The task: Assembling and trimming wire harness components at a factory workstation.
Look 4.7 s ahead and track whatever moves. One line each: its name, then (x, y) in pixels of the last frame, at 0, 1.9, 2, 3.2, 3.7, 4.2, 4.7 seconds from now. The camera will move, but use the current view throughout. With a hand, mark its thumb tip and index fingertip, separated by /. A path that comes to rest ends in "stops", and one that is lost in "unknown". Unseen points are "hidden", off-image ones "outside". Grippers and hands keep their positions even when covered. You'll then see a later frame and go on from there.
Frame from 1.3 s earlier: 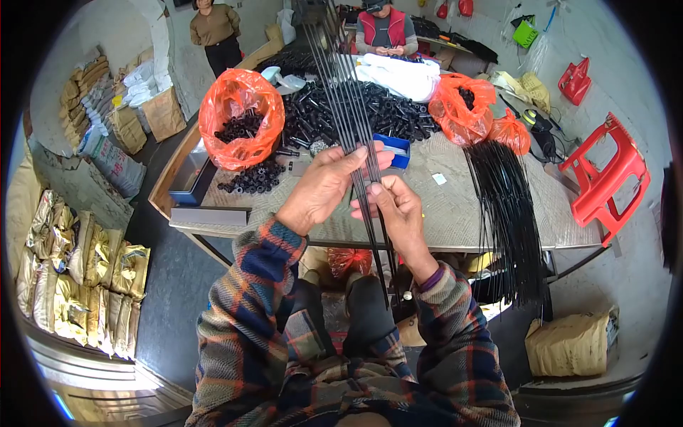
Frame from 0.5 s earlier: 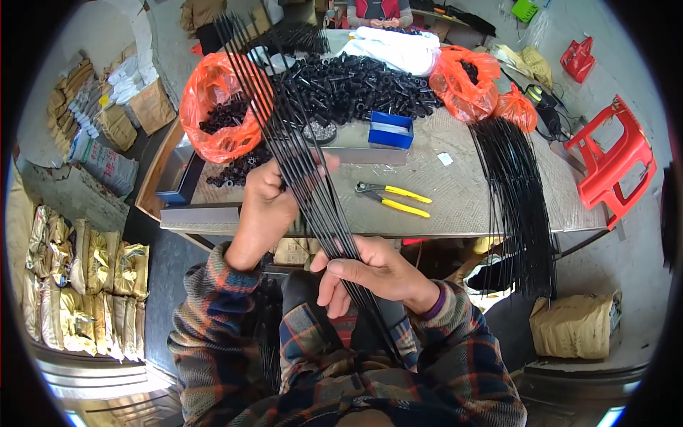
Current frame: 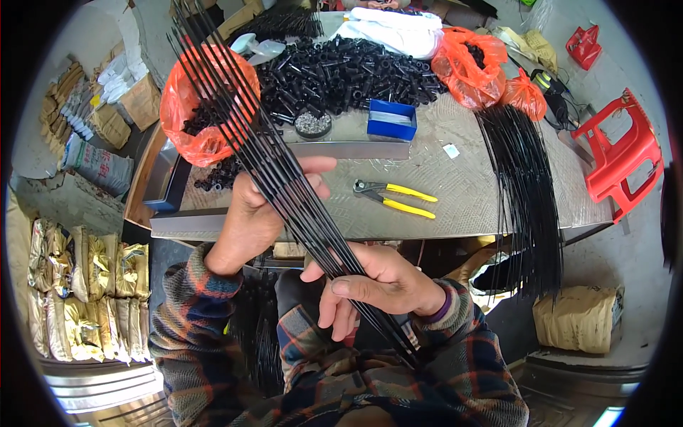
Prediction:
bundle of black umbrella ribs: (290, 194) (336, 231) (336, 230) (330, 232) (328, 230) (320, 230) (326, 229)
left hand: (316, 186)/(327, 169) (336, 252)/(344, 205) (335, 250)/(345, 206) (326, 246)/(342, 201) (323, 236)/(338, 199) (315, 231)/(333, 200) (334, 247)/(335, 200)
right hand: (341, 282)/(308, 276) (336, 260)/(333, 248) (341, 257)/(339, 244) (394, 118)/(394, 118) (354, 138)/(352, 136) unknown

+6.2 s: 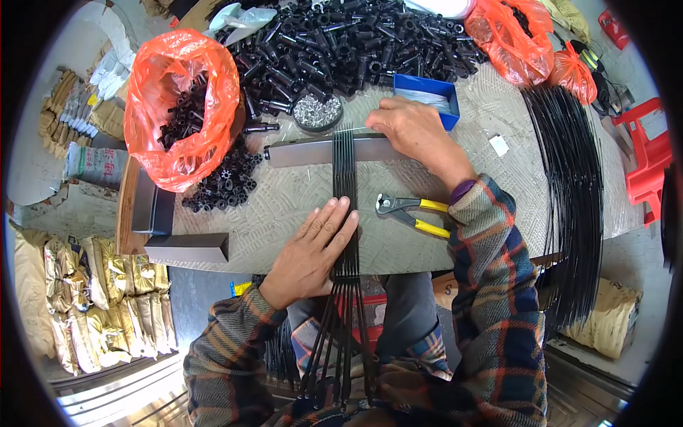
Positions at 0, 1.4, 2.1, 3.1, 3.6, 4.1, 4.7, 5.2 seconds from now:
bundle of black umbrella ribs: (346, 256) (347, 259) (344, 270) stops
thin silver wire: hidden hidden hidden (396, 80) (354, 136) (349, 137) (345, 137) (341, 137)
left hand: (344, 273)/(358, 216) (351, 274)/(362, 219) (349, 277)/(357, 231) (356, 285)/(359, 231) (354, 287)/(359, 231) (358, 291)/(359, 231) (357, 291)/(360, 230) (352, 290)/(355, 231)
right hand: (382, 127)/(382, 129) (381, 129)/(385, 127) (395, 99)/(390, 95) (413, 83)/(414, 82) (378, 130)/(372, 128) (375, 130)/(370, 132) (368, 130)/(367, 132) (363, 131)/(362, 130)

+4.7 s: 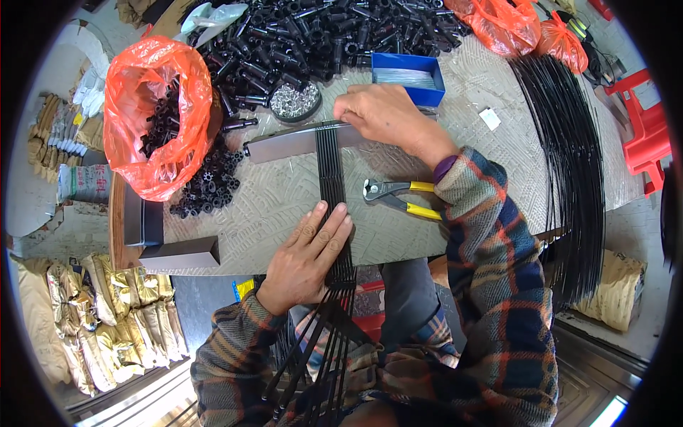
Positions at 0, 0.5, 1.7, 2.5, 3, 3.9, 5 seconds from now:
bundle of black umbrella ribs: (341, 263) (337, 264) (339, 265) (335, 265) (342, 263) (341, 224) (316, 333)
left hand: (353, 282)/(349, 220) (348, 282)/(345, 221) (350, 282)/(347, 220) (349, 280)/(344, 220) (345, 273)/(355, 224) (359, 270)/(363, 217) (336, 318)/(348, 289)
right hand: (349, 114)/(348, 116) (343, 116)/(342, 114) (362, 114)/(358, 115) (347, 114)/(351, 114) (353, 102)/(356, 100) (444, 56)/(432, 51) (388, 313)/(366, 325)

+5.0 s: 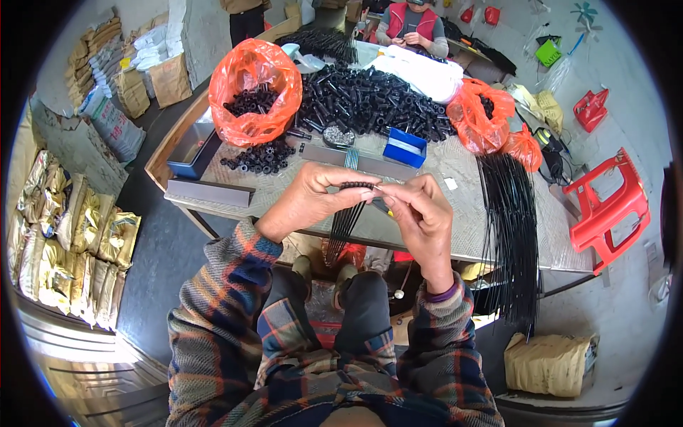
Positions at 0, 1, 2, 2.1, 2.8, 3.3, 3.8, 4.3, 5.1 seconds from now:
bundle of black umbrella ribs: (349, 208) (345, 209) (329, 273) (328, 276) (338, 310) (341, 338) (329, 338) (316, 322) (312, 309)
thin silver wire: hidden hidden hidden hidden (322, 300) (334, 284) (327, 279) (321, 274) (320, 268)
thin silver wire: hidden hidden hidden hidden hidden (330, 271) (320, 266) (311, 261) (308, 250)
left hand: (365, 197)/(376, 182) (349, 260)/(371, 215) (321, 302)/(327, 290) (321, 306)/(328, 294) (350, 306)/(358, 304) (345, 287)/(356, 287) (339, 284)/(347, 272) (323, 275)/(335, 274) (319, 265)/(329, 267)
right hand: (389, 201)/(385, 186) (368, 239)/(368, 229) (329, 346)/(324, 341) (328, 345)/(322, 340) (336, 335)/(329, 327) (300, 261)/(295, 247) (302, 280)/(305, 279) (271, 108)/(270, 105) (275, 106)/(275, 99)

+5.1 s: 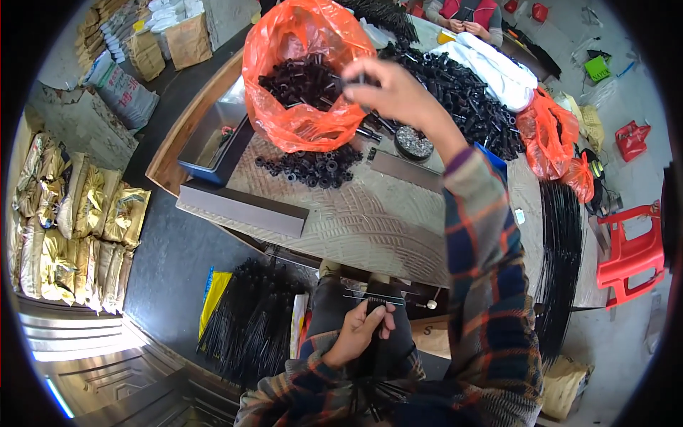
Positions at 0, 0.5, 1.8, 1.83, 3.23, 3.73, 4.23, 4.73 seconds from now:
bundle of black umbrella ribs: (370, 358) (375, 358) (379, 377) (379, 378) (401, 400) stops
thin silver wire: (374, 299) (377, 301) (383, 309) (382, 309) (418, 350) (417, 352) (416, 348) (411, 341)
thin silver wire: (374, 294) (378, 296) (383, 304) (382, 304) (419, 344) (418, 346) (416, 343) (410, 337)
handful of black plastic fittings: (361, 81) (376, 182) stops
short black plastic notched hub: hidden hidden hidden hidden (419, 330) (415, 330) (412, 328) (408, 341)
black plastic runner tube: hidden hidden (364, 151) (364, 152) (446, 312) (434, 310) (426, 309) (420, 318)
left hand: (382, 309)/(392, 309) (382, 309)/(391, 311) (393, 317)/(400, 317) (393, 317)/(400, 318) (412, 357)/(405, 335) (411, 359)/(402, 333) (410, 355)/(402, 332) (406, 349)/(398, 342)
right hand: (348, 95)/(346, 83) (364, 147)/(372, 135) (363, 158)/(367, 156) (365, 157)/(369, 156) (423, 325)/(413, 318) (412, 327)/(414, 320) (403, 322)/(412, 320) (401, 335)/(411, 329)

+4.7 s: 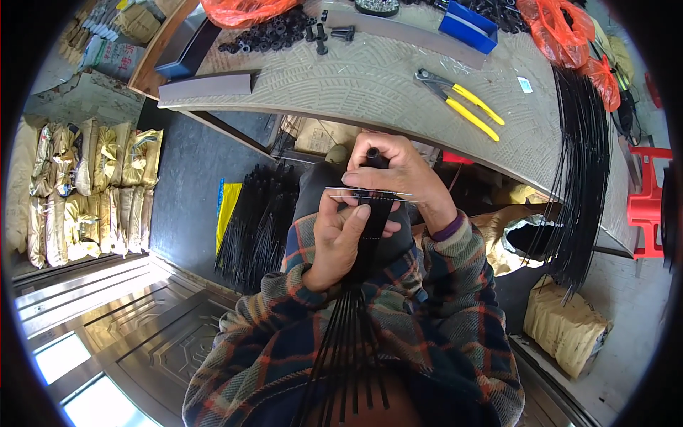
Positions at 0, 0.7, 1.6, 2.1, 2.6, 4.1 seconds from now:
bundle of black umbrella ribs: (355, 278) (352, 267) (347, 264) (346, 263) (340, 268) (364, 227)
thin silver wire: (371, 197) (357, 187) (359, 186) (355, 190) (340, 192) hidden
thin silver wire: (369, 191) (357, 181) (359, 179) (355, 182) (340, 188) hidden
short black plastic notched hub: (361, 190) (343, 176) (338, 176) (339, 180) (326, 182) (370, 173)
black plastic runner tube: (374, 159) (410, 195) (393, 196) (383, 205) (363, 213) hidden
left hand: (364, 206)/(355, 198) (346, 196)/(341, 178) (342, 198)/(335, 181) (335, 198)/(330, 181) (324, 198)/(324, 186) (358, 180)/(361, 174)
right hand: (348, 179)/(363, 175) (381, 181)/(373, 168) (360, 204)/(369, 175) (348, 206)/(347, 198) (334, 206)/(343, 195) (370, 192)/(371, 187)

